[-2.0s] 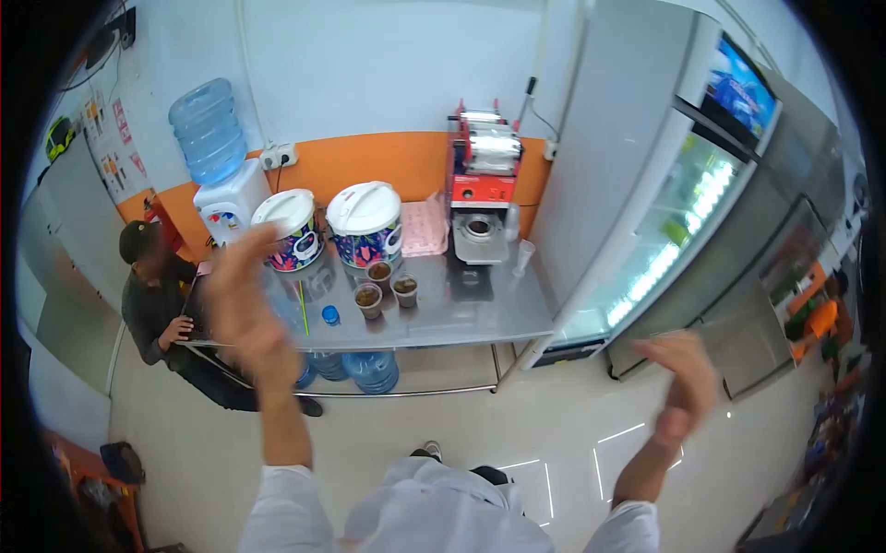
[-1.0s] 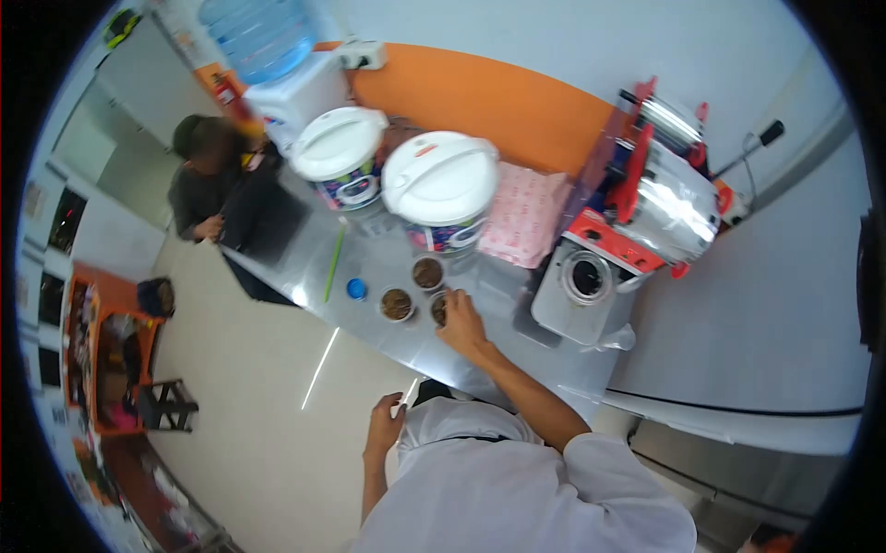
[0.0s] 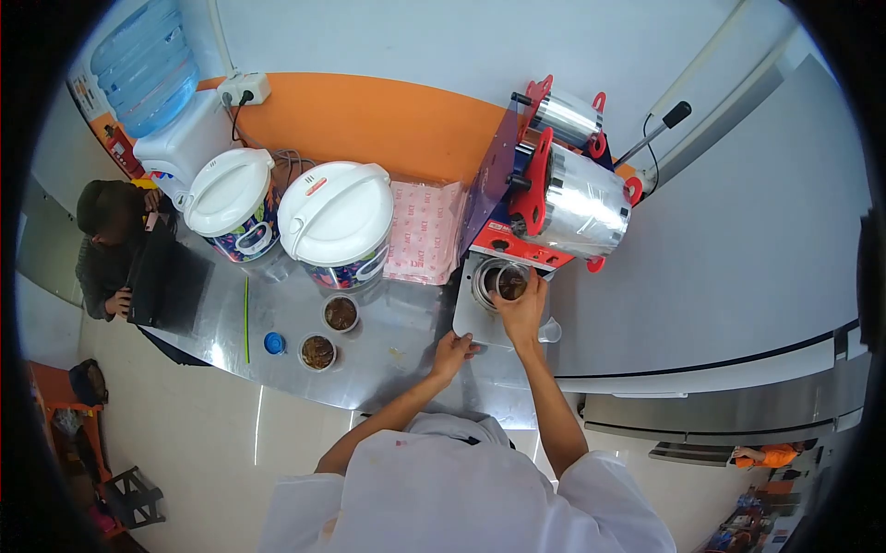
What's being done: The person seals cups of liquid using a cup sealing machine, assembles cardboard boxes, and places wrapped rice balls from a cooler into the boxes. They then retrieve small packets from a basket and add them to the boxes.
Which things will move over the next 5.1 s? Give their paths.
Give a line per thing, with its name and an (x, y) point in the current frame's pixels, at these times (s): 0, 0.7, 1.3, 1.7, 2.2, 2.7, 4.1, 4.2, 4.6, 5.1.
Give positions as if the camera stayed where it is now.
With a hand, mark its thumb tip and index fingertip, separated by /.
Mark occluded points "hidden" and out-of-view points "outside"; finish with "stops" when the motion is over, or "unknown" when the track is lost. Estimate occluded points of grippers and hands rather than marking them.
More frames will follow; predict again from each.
plastic cup of brown drink: (509, 283) (502, 283) (497, 278) (497, 269) hidden hidden hidden hidden hidden hidden
sliding metal cup sealer tray: (489, 307) (488, 306) (493, 301) (496, 294) (496, 268) stops
left hand: (471, 334)/(472, 336) (476, 340)/(477, 338) (489, 336)/(491, 330) (494, 321)/(493, 311) (499, 273)/(500, 268) (505, 283)/(501, 280) (604, 277)/(618, 229) (601, 280)/(616, 232) (596, 286)/(614, 239) (588, 265)/(618, 228)
right hand: (495, 292)/(535, 265) (504, 297)/(536, 279) (619, 280)/(625, 272) (596, 280)/(598, 272) (578, 350)/(583, 341) (558, 375)/(563, 367) (533, 410)/(544, 401) stops

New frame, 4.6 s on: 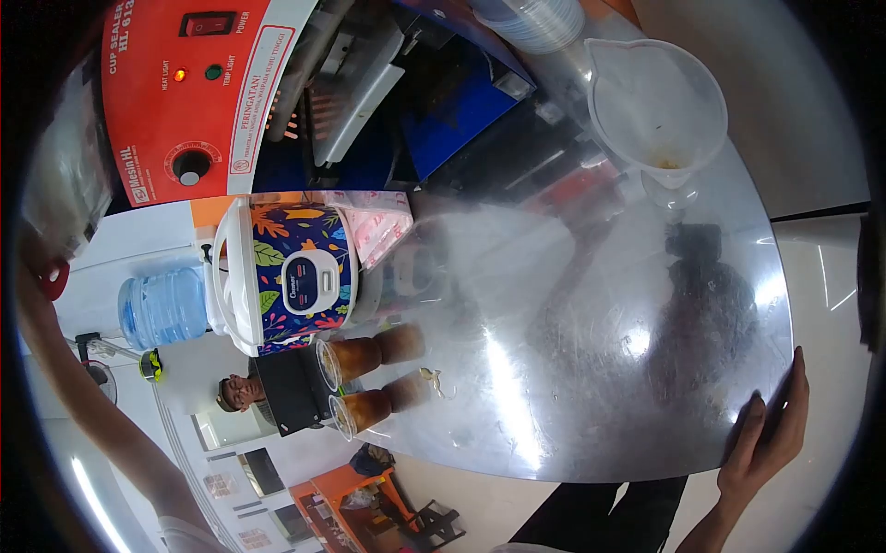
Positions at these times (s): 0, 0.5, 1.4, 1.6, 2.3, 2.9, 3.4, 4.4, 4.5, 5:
right hand: (769, 400)/(797, 352) (770, 400)/(796, 353) (767, 409)/(802, 359) (763, 411)/(799, 363) (762, 438)/(802, 381) (782, 318)/(776, 309) (778, 317)/(774, 319) unknown

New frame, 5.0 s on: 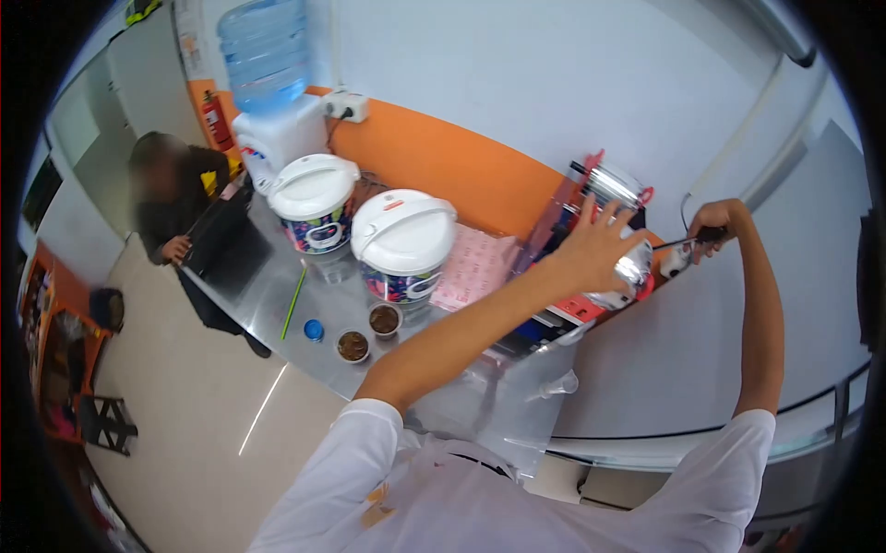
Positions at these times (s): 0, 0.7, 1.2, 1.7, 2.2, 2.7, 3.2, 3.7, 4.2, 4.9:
cup sealer lever with black grip: (712, 234) (705, 264) (693, 297) (657, 334) (642, 341) stops
left hand: (627, 288)/(644, 233) (610, 288)/(634, 238) stops
right hand: (690, 240)/(692, 251) (682, 266)/(680, 268) (672, 288)/(668, 288) (643, 322)/(644, 312) (636, 329)/(641, 317) (640, 332)/(645, 322) (630, 324)/(643, 310) (625, 323)/(640, 313) (622, 318)/(639, 320) (633, 325)/(645, 322)

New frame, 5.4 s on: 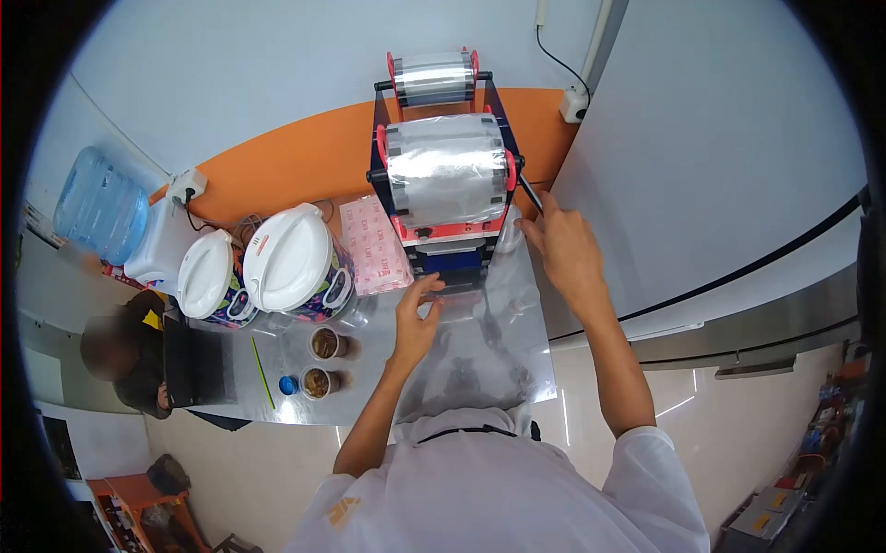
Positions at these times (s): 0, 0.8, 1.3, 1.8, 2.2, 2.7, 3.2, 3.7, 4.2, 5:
plastic cup of brown drink: hidden hidden hidden hidden hidden hidden (448, 250) (442, 249) (445, 257) (445, 268)
sliding metal cup sealer tray: (450, 247) (450, 247) (450, 247) (451, 249) (449, 257) (452, 271) (451, 271) (446, 274) (449, 285) (450, 292)
cup sealer lever with black grip: (550, 221) (567, 181) (535, 10) (521, 4) (508, 19) stops
left hand: (451, 304)/(437, 275) (457, 285)/(458, 278) (457, 282)/(459, 276) (451, 258)/(446, 251) (452, 266)/(448, 267) (456, 292)/(453, 290) (457, 293)/(452, 294) (456, 293)/(454, 295) (459, 313)/(456, 313) (443, 338)/(445, 329)
right hand: (532, 220)/(547, 213) (552, 175)/(554, 167) (505, 8)/(519, 8) outside (584, 204)/(582, 196) (531, 280)/(534, 261) (394, 127)/(423, 133) (414, 215)/(415, 172) (455, 224)/(422, 186) (467, 288)/(464, 261)

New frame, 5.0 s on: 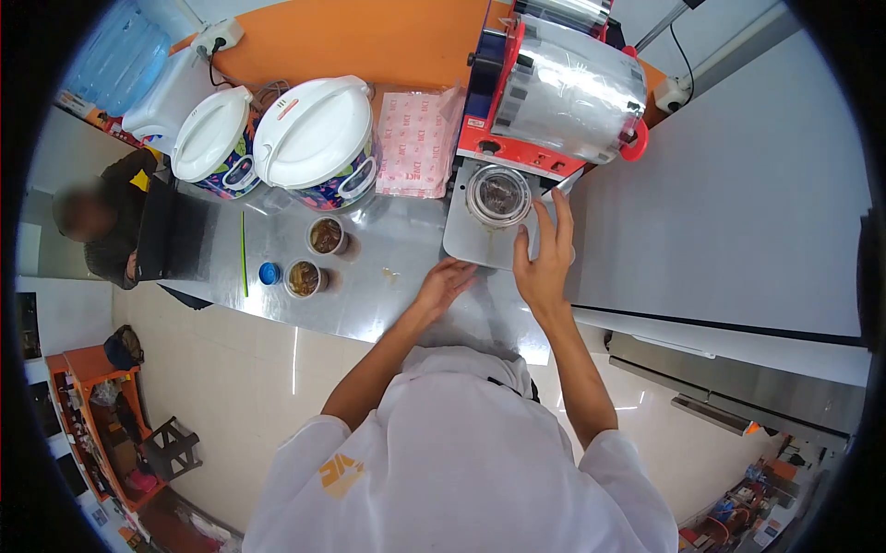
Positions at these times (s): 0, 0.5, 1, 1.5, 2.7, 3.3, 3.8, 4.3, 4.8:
plastic cup of brown drink: (498, 195) (498, 195) (496, 192) (500, 185) (525, 219) (506, 251) (421, 208) (410, 306) (432, 299)
left hand: (463, 268)/(467, 258) (440, 202)/(472, 206) (459, 189)/(485, 196) (460, 187)/(479, 190) (421, 192)/(438, 187) (530, 309)/(517, 206) (419, 223)/(412, 175) (374, 315)/(366, 298) (380, 325)/(367, 310)
right hand: (531, 227)/(542, 196) (525, 104)/(552, 57) (511, 174)/(526, 136) (497, 204)/(510, 181) (526, 236)/(554, 215) (567, 268)/(504, 217) (490, 220)/(449, 204) (413, 326)/(396, 289) (400, 296)/(390, 253)

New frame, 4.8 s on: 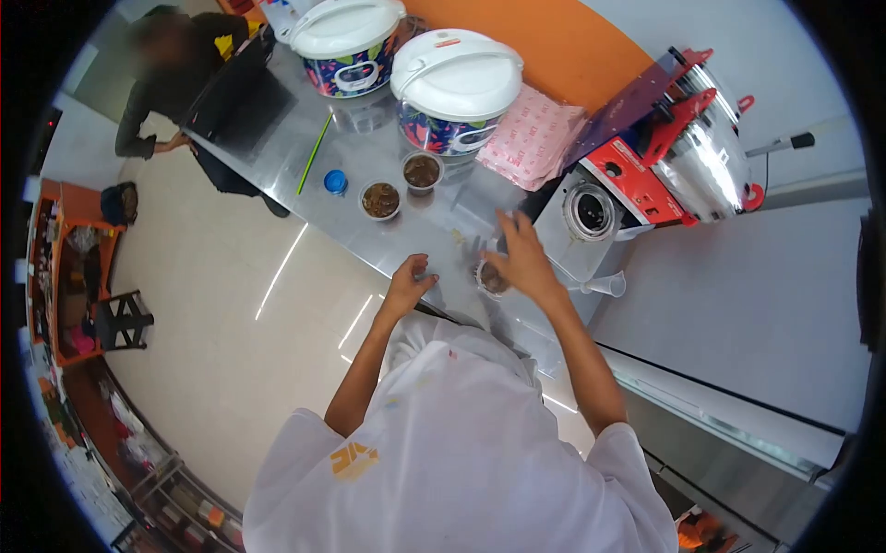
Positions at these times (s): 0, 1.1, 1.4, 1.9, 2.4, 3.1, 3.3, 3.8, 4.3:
plastic cup of brown drink: (422, 173) (602, 213) (600, 215) (595, 211) (598, 212) (612, 199) (613, 196) hidden hidden
sliding metal cup sealer tray: (579, 229) (579, 229) (579, 229) (579, 229) (579, 229) (591, 216) (594, 209) (598, 195) (603, 198)
left hand: (437, 277)/(427, 258) (478, 251)/(476, 230) (527, 233)/(526, 213) (551, 227)/(545, 220) (530, 228)/(528, 223) (548, 212)/(551, 209) (555, 201)/(556, 195) (574, 186)/(574, 177) (613, 174)/(624, 165)
right hand: (486, 255)/(498, 212) (585, 228)/(610, 186) (585, 218)/(619, 205) (584, 215)/(619, 207) (606, 275)/(612, 273) (599, 258)/(599, 254) (605, 245)/(606, 242) (609, 217)/(614, 215) (587, 300)/(592, 287)

